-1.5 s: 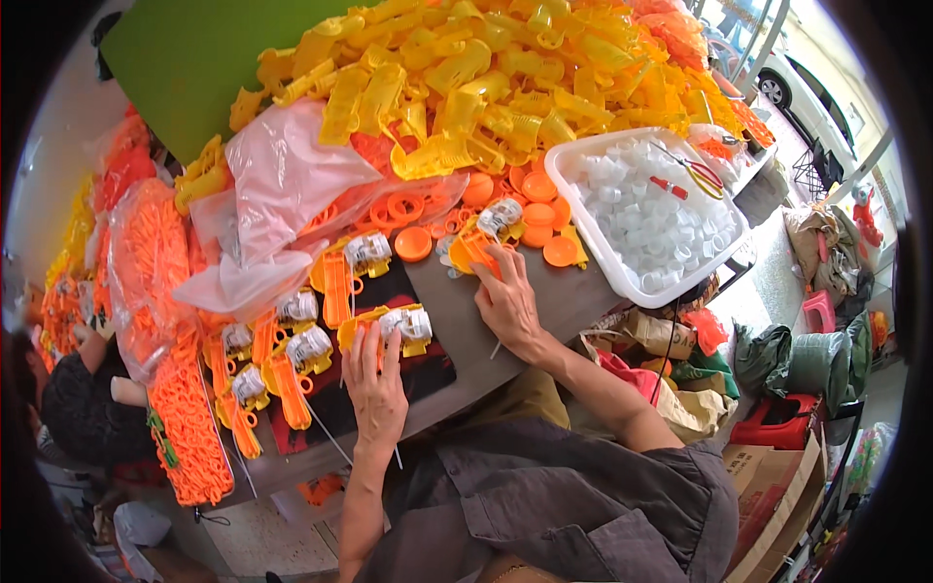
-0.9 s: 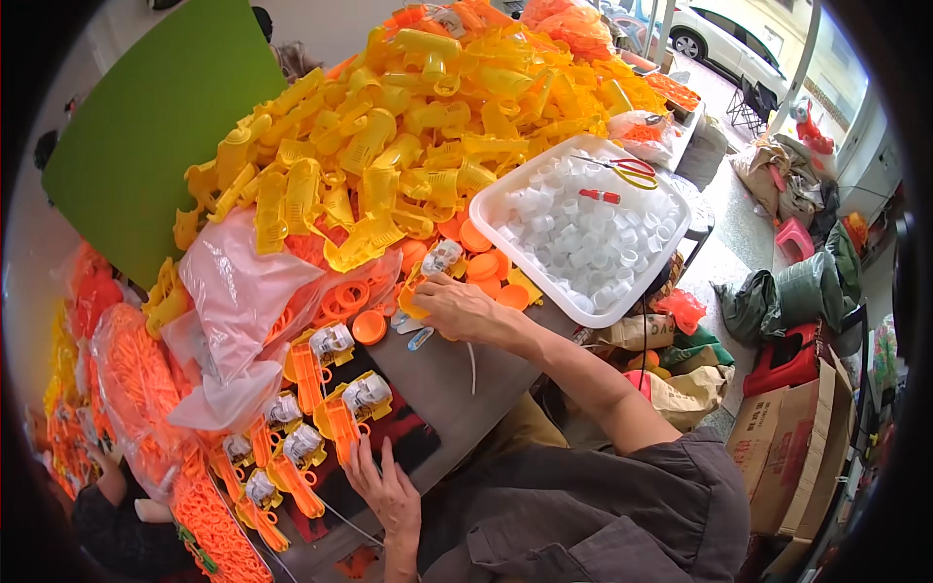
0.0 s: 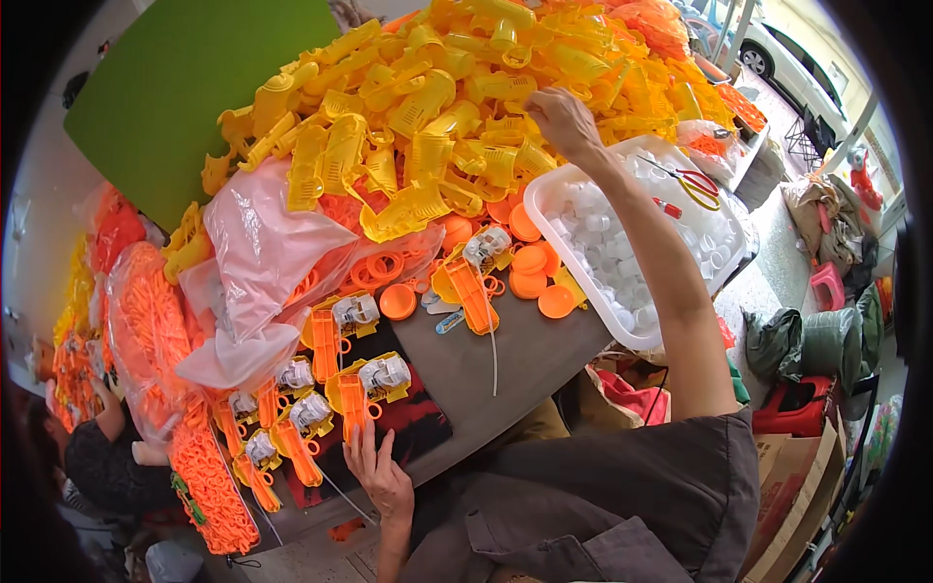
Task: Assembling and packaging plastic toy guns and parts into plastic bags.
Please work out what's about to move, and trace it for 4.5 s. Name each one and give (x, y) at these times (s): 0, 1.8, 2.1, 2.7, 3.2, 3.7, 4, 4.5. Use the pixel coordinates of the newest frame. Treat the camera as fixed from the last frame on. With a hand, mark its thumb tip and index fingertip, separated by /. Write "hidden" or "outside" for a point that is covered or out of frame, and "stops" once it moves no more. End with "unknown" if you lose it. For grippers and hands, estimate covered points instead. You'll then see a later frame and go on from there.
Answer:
half-assembled yellow and orange toy gun: (363, 388) (363, 388) (363, 388) (381, 398) (515, 334) (527, 314) stops
yellow toy gun shell half: hidden hidden (462, 368) (529, 263) (549, 265) (404, 383) (371, 405) (362, 395)
left hand: (385, 456)/(389, 434) (386, 450)/(387, 427) (389, 447)/(386, 425) (388, 447)/(384, 413) (524, 385)/(522, 350) (477, 470)/(475, 458) (408, 444)/(387, 424) (375, 536)/(372, 534)
right hand: (529, 113)/(526, 106) (565, 49)/(556, 50) (509, 314)/(514, 325) (590, 284)/(589, 281) (608, 287)/(604, 283) (468, 360)/(464, 346) (431, 400)/(407, 380) (393, 379)/(376, 357)

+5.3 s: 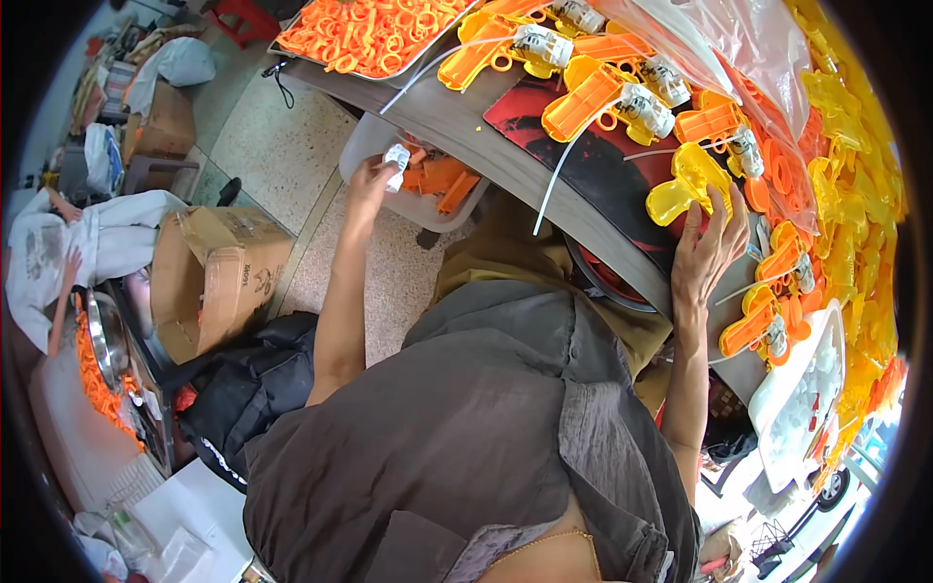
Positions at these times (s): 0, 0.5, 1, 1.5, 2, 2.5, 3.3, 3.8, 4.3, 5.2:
yellow toy gun shell half: (694, 179) (694, 179) (694, 179) (694, 179) (694, 179) (688, 169) (703, 170) (703, 180) (726, 168) (709, 175)
white motor mechanism with tube: (395, 163) (388, 186) (515, 207) (664, 240) (734, 262) (711, 244) stops
orange plastic grip piece: hidden (477, 199) (587, 261) (689, 280) (791, 312) hidden hidden hidden hidden hidden
left hand: (396, 167)/(389, 162) (364, 172)/(414, 145) (490, 136)/(553, 173) (637, 181)/(624, 183) (679, 165)/(697, 137) (666, 158)/(679, 136) (678, 159)/(693, 138) (678, 169)/(696, 151) (688, 164)/(712, 143) (691, 198)/(692, 186)
right hand: (696, 204)/(714, 184) (517, 244)/(497, 218) (583, 201)/(593, 184) (772, 207)/(751, 198) (742, 215)/(736, 211) (702, 202)/(704, 200) (703, 202)/(708, 205) (701, 211)/(709, 212) (711, 202)/(719, 205) (716, 198)/(726, 185)

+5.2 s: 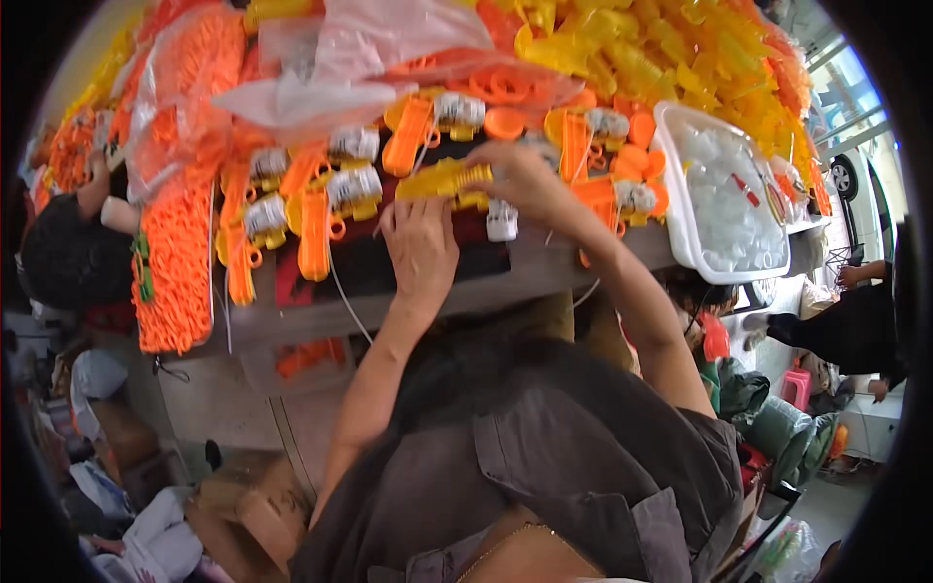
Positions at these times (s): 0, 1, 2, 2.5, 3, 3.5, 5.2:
yellow toy gun shell half: (442, 182) (460, 188) (460, 193) (460, 193) (460, 193) (434, 192) (447, 189)
white motor mechanism with tube: (501, 220) (501, 220) (501, 220) (501, 220) (490, 229) stops
orange plastic grip piece: hidden (548, 164) (538, 143) (441, 223) (440, 212) (435, 208) (433, 204)
left hand: (452, 208)/(445, 199) (464, 207)/(451, 207) (453, 148)/(460, 133) (435, 227)/(427, 216) (444, 231)/(428, 202) (437, 232)/(430, 205) (441, 223)/(433, 200)
right hand: (468, 186)/(469, 165) (561, 174)/(557, 148) (560, 139)/(553, 122) (473, 305)/(438, 295) (491, 220)/(501, 202) (470, 197)/(460, 184) (469, 201)/(462, 188)

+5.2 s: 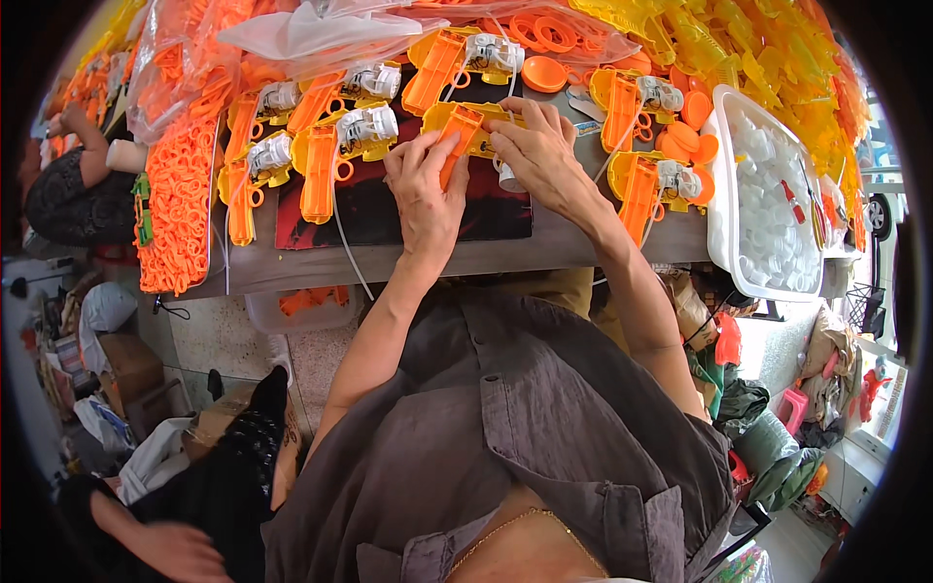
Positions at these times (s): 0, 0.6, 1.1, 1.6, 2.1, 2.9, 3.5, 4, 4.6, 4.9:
yellow toy gun shell half: (474, 125) (476, 154) (480, 156) (483, 152) (503, 169) (496, 151) (501, 146) (504, 144) (495, 148) (493, 150)
white motor mechanism with tube: (510, 175) (510, 175) (533, 170) (523, 152) (529, 149) (474, 123) (489, 139) (495, 137) (489, 134) (485, 132)
orange plastic grip piece: (456, 140) (451, 158) (454, 158) (461, 157) (452, 174) (439, 201) (436, 207) stops
left hand: (464, 162)/(456, 135) (467, 169)/(472, 154) (480, 180)/(487, 163) (488, 180)/(486, 168) (493, 151)/(512, 111) (481, 141)/(471, 100) (476, 144)/(490, 105) stops
right hand: (498, 141)/(491, 125) (520, 192)/(499, 158) (535, 194)/(517, 156) (537, 132)/(537, 144) (533, 117)/(535, 131) (507, 281)/(496, 267) (488, 150)/(497, 137) (490, 156)/(498, 147) (495, 160)/(491, 139) (507, 171)/(508, 119)

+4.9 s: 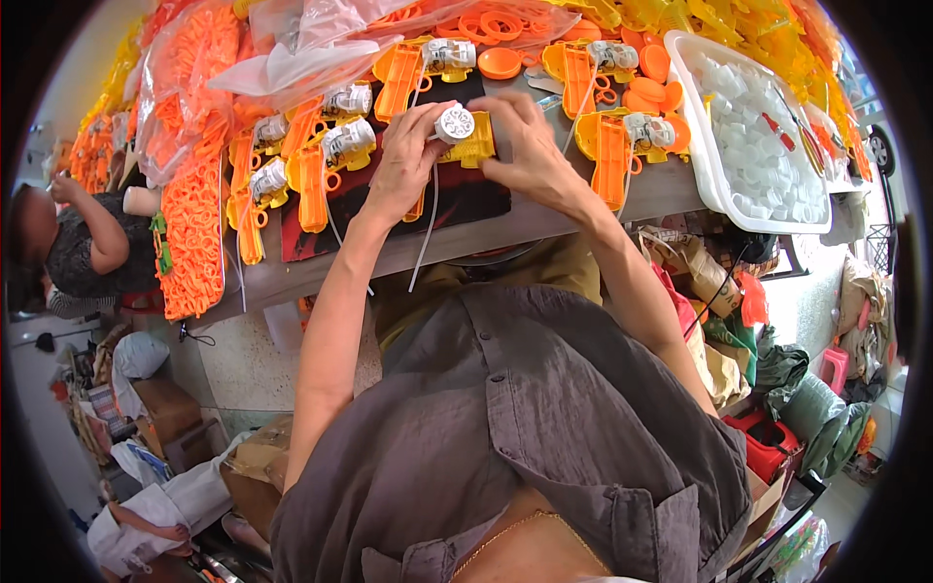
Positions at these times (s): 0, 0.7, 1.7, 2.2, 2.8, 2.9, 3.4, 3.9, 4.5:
yellow toy gun shell half: (466, 140) (443, 121) (448, 150) (435, 140) (439, 140) (444, 140) stops
white motor mechanism with tube: (455, 124) (433, 109) (459, 141) (462, 132) (463, 131) (466, 130) stops
orange plastic grip piece: (415, 201) (401, 179) (410, 162) (415, 154) (421, 157) (428, 150) hidden hidden (433, 196)
small orange trigger ring: hidden hidden hidden hidden (488, 189) (477, 192) (457, 177) (445, 171) hidden
left hand: (451, 142)/(458, 102) (423, 131)/(430, 88) (449, 157)/(452, 124) (437, 159)/(416, 147) (434, 152)/(422, 146) (437, 150)/(426, 145) (438, 143)/(428, 134) (437, 143)/(428, 134) (445, 142)/(430, 131)
right hand: (485, 157)/(476, 109) (457, 155)/(453, 79) (478, 171)/(476, 113) (619, 103)/(621, 94) (500, 184)/(504, 179) (490, 190)/(493, 177) (468, 195)/(461, 169) (462, 185)/(450, 166) (472, 197)/(443, 170)

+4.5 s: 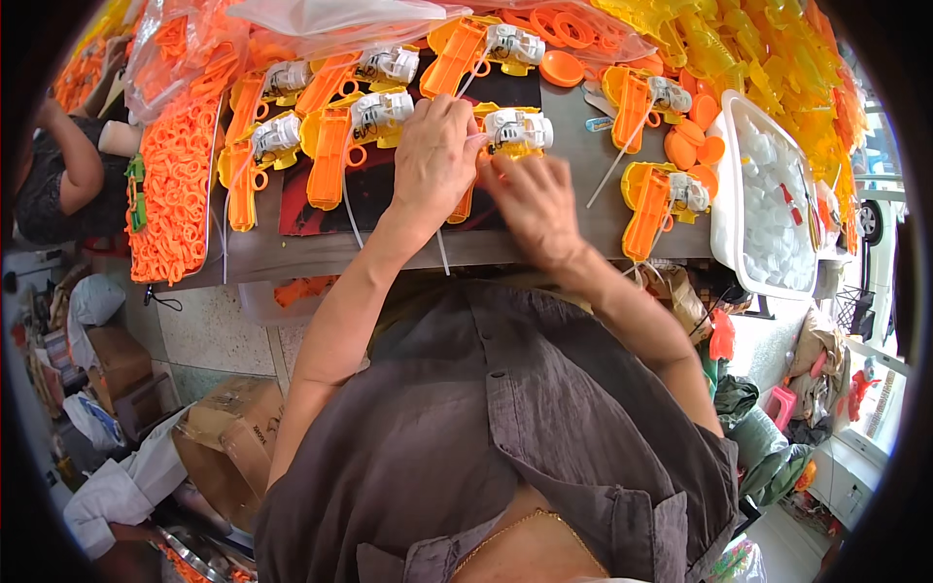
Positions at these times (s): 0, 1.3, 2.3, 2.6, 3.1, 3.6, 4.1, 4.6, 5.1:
yellow toy gun shell half: (491, 130) (478, 126) (524, 118) (509, 117) stops
white motor mechanism with tube: (518, 128) (505, 127) (565, 120) (549, 116) stops
orange plastic grip piece: (464, 192) hidden hidden (487, 139) stops
left hand: (485, 138)/(474, 123) (492, 154)/(501, 131) (535, 144)/(546, 114) (440, 111)/(436, 80) (130, 213)/(121, 212) (149, 331)/(147, 327) (158, 229)/(153, 213) (455, 191)/(480, 182) (585, 213)/(613, 182)
right hand: (501, 201)/(479, 167) (511, 155)/(512, 127) (607, 163)/(625, 127) (620, 157)/(637, 121) (590, 173)/(586, 146) (572, 168)/(557, 148) (629, 190)/(634, 162) (807, 221)/(805, 217) (808, 219)/(810, 211)

